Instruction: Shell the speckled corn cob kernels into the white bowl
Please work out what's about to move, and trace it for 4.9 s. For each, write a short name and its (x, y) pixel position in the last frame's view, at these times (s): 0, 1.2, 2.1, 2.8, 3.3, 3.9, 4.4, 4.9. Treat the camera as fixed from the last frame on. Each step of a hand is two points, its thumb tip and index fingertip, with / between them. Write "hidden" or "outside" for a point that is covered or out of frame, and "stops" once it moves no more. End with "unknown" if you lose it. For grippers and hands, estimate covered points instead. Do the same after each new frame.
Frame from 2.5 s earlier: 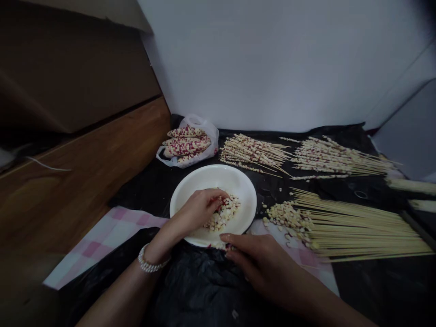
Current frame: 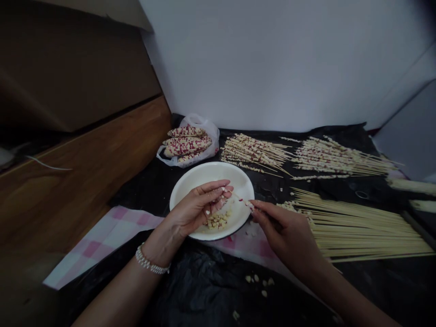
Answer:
handful of corn kernels: (214, 206) (215, 208) (220, 211) (223, 204) (216, 198) (218, 197) (204, 190) (211, 194)
left hand: (224, 192)/(229, 183) (229, 194)/(230, 188) (233, 192)/(234, 190) (229, 188)/(236, 188) (215, 213)/(224, 172) (221, 204)/(225, 179) (200, 177)/(207, 171) (208, 184)/(219, 179)

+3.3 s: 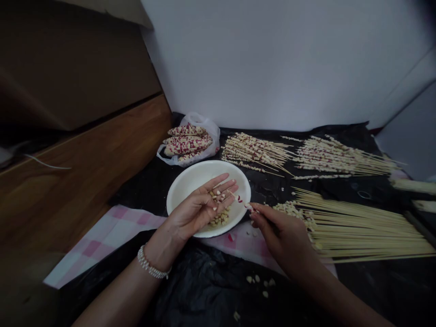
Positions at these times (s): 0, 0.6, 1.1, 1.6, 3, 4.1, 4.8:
handful of corn kernels: (217, 197) (219, 196) (204, 190) (211, 193) (219, 203) (219, 205) hidden
left hand: (216, 213)/(225, 172) (222, 203)/(226, 178) (201, 177)/(208, 170) (209, 183)/(220, 178) (227, 195)/(229, 188) (229, 194)/(229, 190) (235, 195)/(228, 192)

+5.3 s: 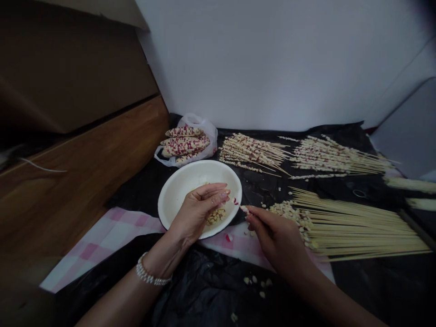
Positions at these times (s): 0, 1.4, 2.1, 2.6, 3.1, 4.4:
bamboo skewer threaded with corn kernels: (246, 210) (247, 204) (248, 200) (351, 255) (391, 313) (300, 187)
black plastic sheet: (200, 286) (200, 286) (200, 286) (200, 286) (201, 283) (203, 264)
left hand: (231, 195)/(225, 187) (235, 193)/(235, 192) (239, 192)/(242, 194) (165, 238)/(159, 255) (128, 244)/(127, 244) (127, 178)/(131, 168)
right hand: (251, 218)/(241, 210) (253, 212)/(245, 202) (253, 207)/(245, 201) (327, 262)/(316, 253) (386, 322)/(379, 326) (293, 191)/(292, 188)

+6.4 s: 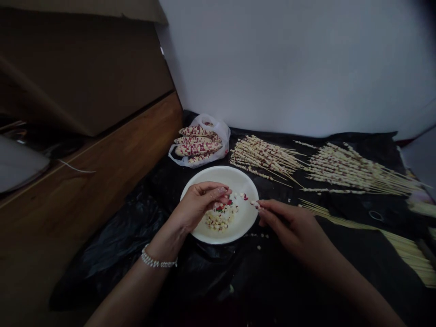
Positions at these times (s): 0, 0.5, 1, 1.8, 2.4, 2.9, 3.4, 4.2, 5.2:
bamboo skewer threaded with corn kernels: (256, 205) (252, 208) (251, 210) (250, 211) (254, 204) (260, 199) (259, 200) (257, 203) (245, 211)
left hand: (228, 190)/(228, 190) (230, 191)/(229, 186) (231, 193)/(228, 189) (230, 192)/(232, 192) (230, 191)/(235, 191) (225, 205)/(231, 206) (214, 209)/(217, 210) (211, 216)/(218, 220) (227, 192)/(225, 185)
right hand: (260, 210)/(251, 216) (254, 213)/(247, 222) (254, 214)/(246, 225) (252, 216)/(247, 229) (258, 211)/(251, 219) (264, 207)/(253, 205) (264, 206)/(253, 203) (261, 207)/(250, 205) (249, 217)/(243, 227)

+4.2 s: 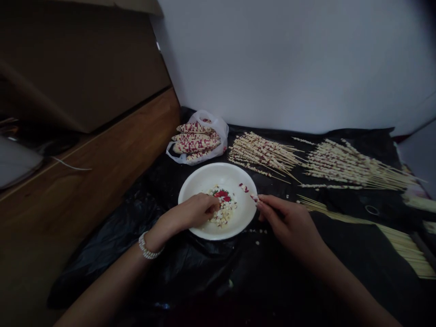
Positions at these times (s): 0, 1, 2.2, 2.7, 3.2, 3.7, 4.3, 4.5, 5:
bamboo skewer threaded with corn kernels: (255, 199) (243, 208) (243, 208) (243, 207) (243, 207) (253, 198) stops
left hand: (209, 213)/(216, 217) (225, 188)/(223, 182) (222, 191)/(219, 183) (227, 191)/(220, 184) (231, 191)/(230, 188) (232, 191)/(235, 184) (235, 203)/(241, 206) (234, 204)/(238, 208) (229, 189)/(230, 186)
right hand: (259, 203)/(249, 201) (248, 213)/(241, 223) (247, 212)/(242, 223) (248, 212)/(243, 224) (247, 212)/(244, 226) (257, 204)/(252, 215) (258, 203)/(248, 204) stops

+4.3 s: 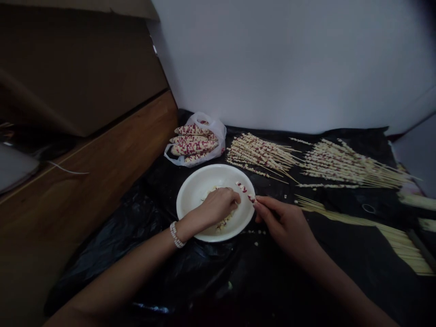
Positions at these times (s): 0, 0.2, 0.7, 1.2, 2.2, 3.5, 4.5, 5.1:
bamboo skewer threaded with corn kernels: (251, 198) (251, 198) (249, 199) (244, 205) stops
left hand: (234, 204)/(240, 207) (233, 205)/(236, 210) (227, 190)/(228, 187) (226, 188)/(227, 182) (228, 194)/(227, 190) (244, 199)/(247, 201) (235, 190)/(237, 194) (239, 192)/(243, 192)
right hand: (256, 204)/(246, 205) (255, 205)/(246, 206) (253, 206)/(245, 208) (248, 211)/(242, 220) stops

